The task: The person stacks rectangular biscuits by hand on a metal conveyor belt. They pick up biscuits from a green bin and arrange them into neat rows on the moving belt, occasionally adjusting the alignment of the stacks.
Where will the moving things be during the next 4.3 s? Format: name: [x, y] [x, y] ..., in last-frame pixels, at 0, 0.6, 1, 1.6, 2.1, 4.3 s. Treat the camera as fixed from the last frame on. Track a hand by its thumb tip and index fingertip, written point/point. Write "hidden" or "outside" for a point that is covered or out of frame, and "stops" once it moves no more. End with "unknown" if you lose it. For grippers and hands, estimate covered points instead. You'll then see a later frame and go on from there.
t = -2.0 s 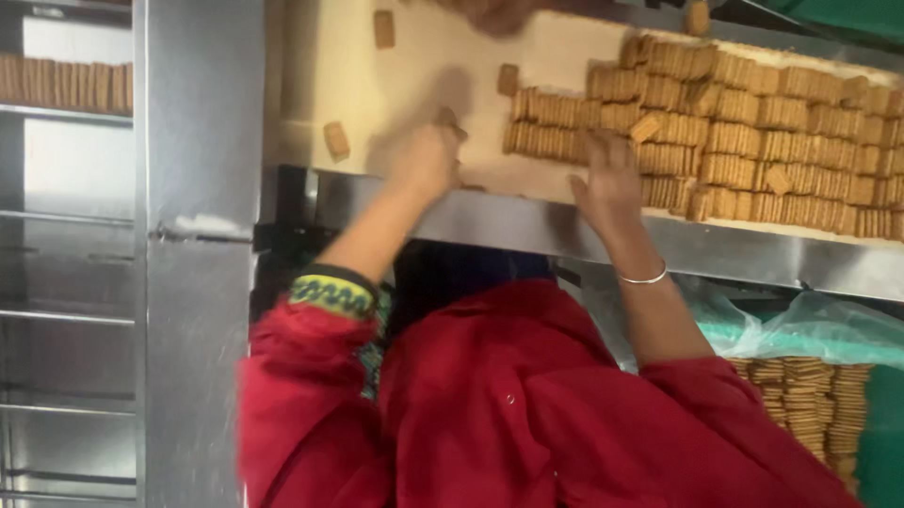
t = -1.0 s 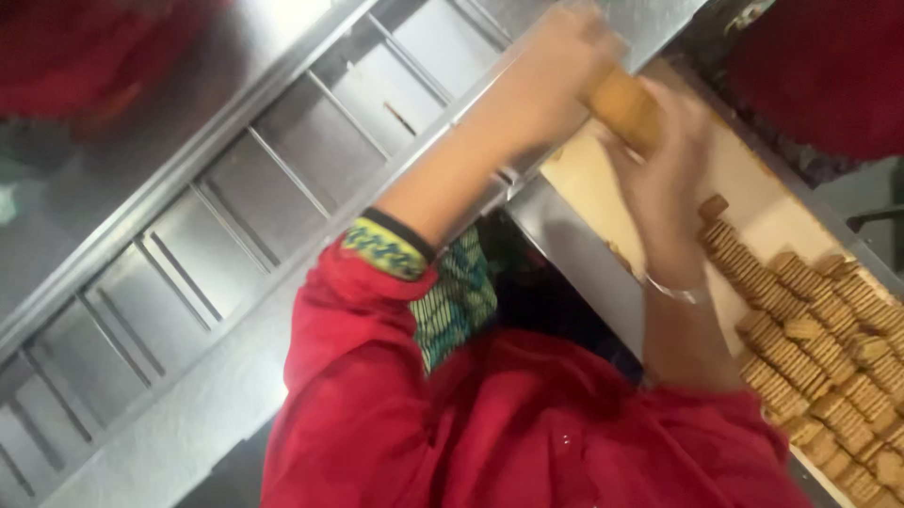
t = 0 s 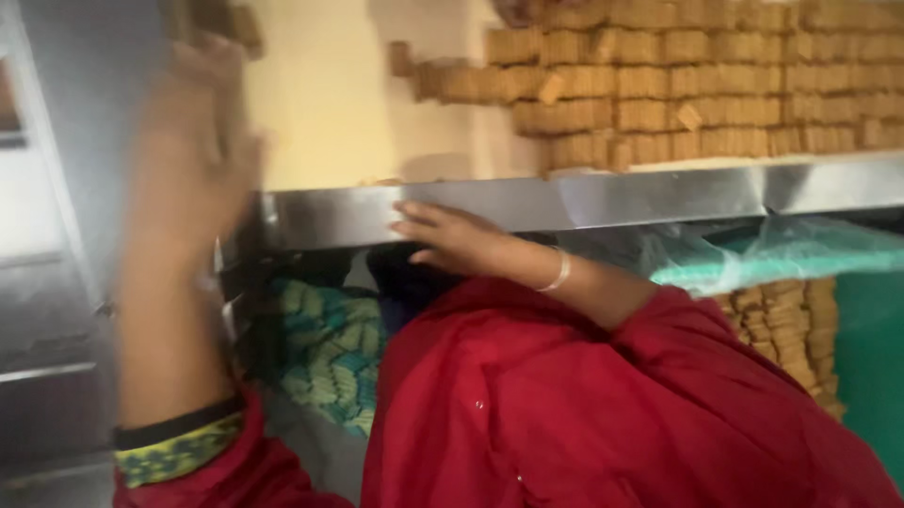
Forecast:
stack of rectangular biscuits: [576, 152] [620, 136] [626, 139] [620, 148] [511, 136] hidden
left hand: [254, 143]/[222, 60] [575, 170]/[584, 134] [588, 170]/[601, 130] [616, 173]/[619, 128] [528, 154]/[521, 119] unknown
right hand: [414, 261]/[392, 227] [626, 157]/[653, 118] [638, 168]/[653, 120] [632, 172]/[631, 133] [637, 164]/[645, 123] [384, 204]/[354, 160]

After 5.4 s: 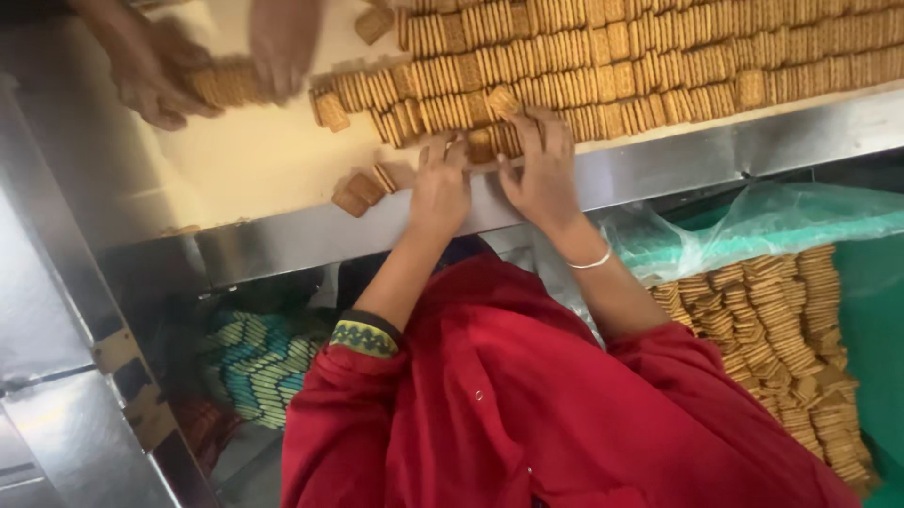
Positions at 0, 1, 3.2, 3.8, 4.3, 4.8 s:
left hand: [460, 171]/[461, 140] [445, 181]/[444, 150] [62, 83]/[78, 66] [338, 159]/[346, 125] [381, 160]/[373, 117] [384, 153]/[375, 105]
right hand: [501, 160]/[518, 110] [524, 181]/[518, 126] [250, 260]/[204, 230] [470, 129]/[466, 80] [498, 134]/[490, 83] [580, 80]/[590, 32]

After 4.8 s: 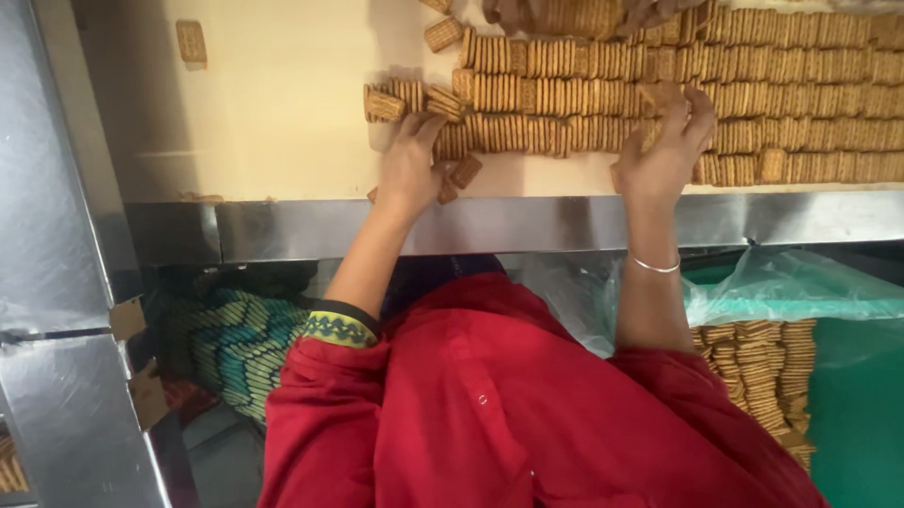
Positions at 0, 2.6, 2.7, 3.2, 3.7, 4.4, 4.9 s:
stack of rectangular biscuits: [508, 135] outside outside outside stops
left hand: [437, 164]/[441, 117] outside outside unknown
right hand: [641, 133]/[663, 92] [416, 206]/[412, 167] [421, 206]/[418, 169] [366, 209]/[357, 163] [414, 237]/[416, 189] [418, 204]/[410, 182] [408, 215]/[382, 175]

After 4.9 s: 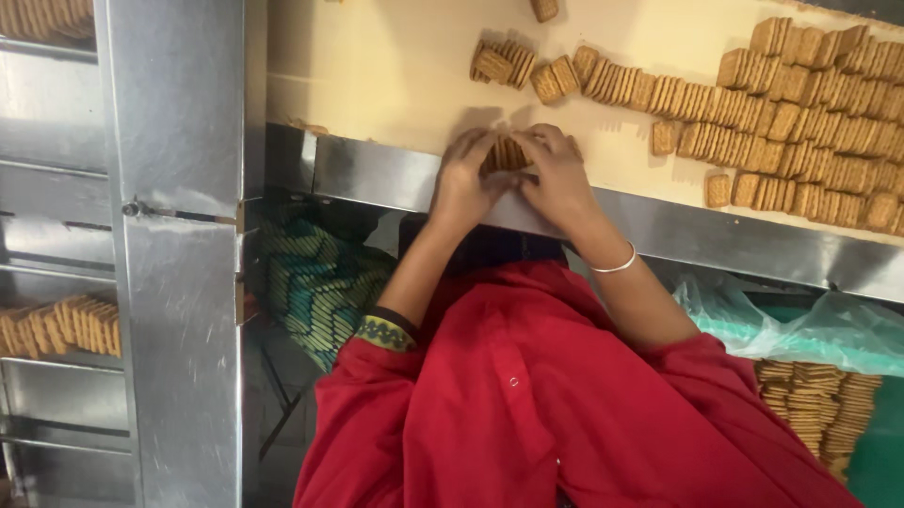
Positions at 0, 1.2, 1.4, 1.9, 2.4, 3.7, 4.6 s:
stack of rectangular biscuits: [45, 17] [45, 17] [45, 17] [45, 17] [45, 17] [45, 17] outside
stack of rectangular biscuits: [506, 152] [444, 98] [490, 65] [500, 104] [483, 122] [24, 110] [41, 104]
left hand: [510, 180]/[494, 134] [460, 114]/[452, 79] [462, 71]/[464, 25] [478, 95]/[470, 82] [461, 146]/[451, 94] outside outside
right hand: [523, 178]/[512, 133] [540, 92]/[548, 43] [534, 77]/[538, 35] [510, 129]/[513, 62] [497, 145]/[494, 92] outside outside

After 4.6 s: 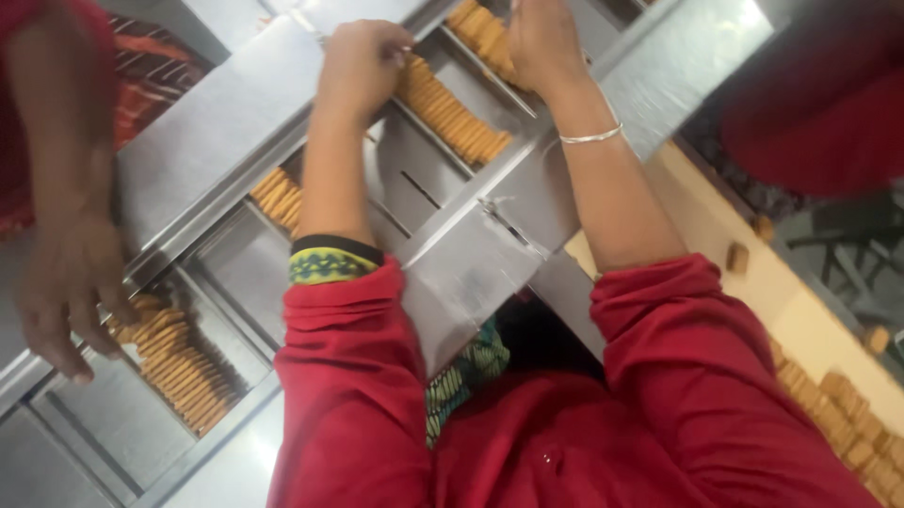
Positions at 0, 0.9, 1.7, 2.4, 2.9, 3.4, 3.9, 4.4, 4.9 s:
stack of rectangular biscuits: [486, 40] [515, 66] [514, 61] hidden hidden hidden hidden hidden hidden
stack of rectangular biscuits: hidden hidden hidden [803, 434] [803, 434] [803, 434] [812, 436] [780, 420] [755, 406]
left hand: [397, 58]/[407, 37] [493, 62]/[505, 23] [489, 32]/outside [728, 326]/[768, 299] outside/[853, 501] [796, 496]/[812, 482] [807, 422]/[819, 413] [782, 396]/[795, 390] [756, 403]/[787, 388]
right hand: [519, 13]/outside [576, 80]/[553, 66] [570, 88]/[553, 42] [750, 469]/[757, 451] outside outside [830, 473]/[884, 465] [806, 457]/[850, 445] [787, 445]/[822, 429]

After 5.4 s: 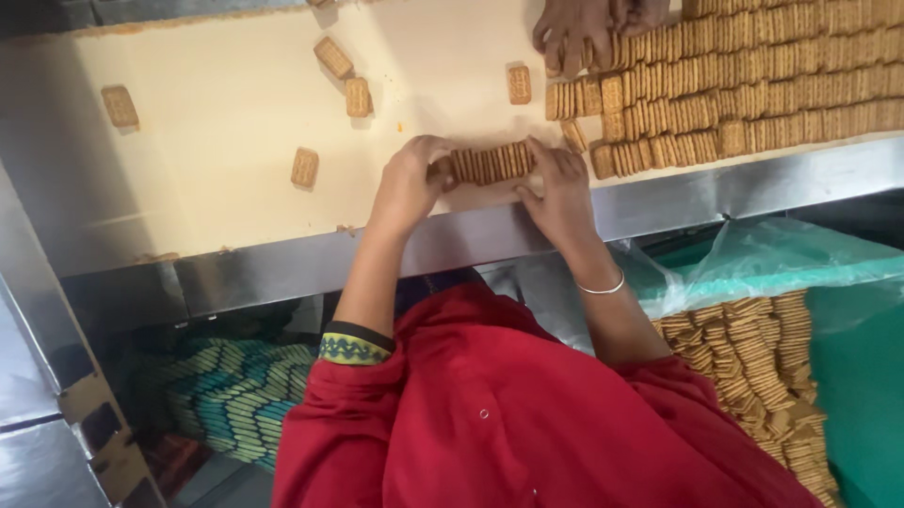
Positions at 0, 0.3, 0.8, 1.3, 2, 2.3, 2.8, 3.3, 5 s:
stack of rectangular biscuits: [487, 164] [486, 169] [456, 154] [435, 148] [463, 151] [462, 149] [467, 147] [461, 154] outside
left hand: [441, 175]/[447, 146] [485, 187]/[469, 140] [489, 175]/[474, 139] [468, 166]/[451, 132] [415, 181]/[411, 140] [414, 195]/[410, 146] [419, 192]/[414, 143] [415, 173]/[413, 151] unknown
right hand: [520, 191]/[530, 139] [512, 201]/[514, 150] [573, 149]/[586, 113] [504, 149]/[527, 108] [506, 171]/[497, 109] [514, 162]/[505, 119] [515, 141]/[515, 114] [476, 185]/[467, 128] outside

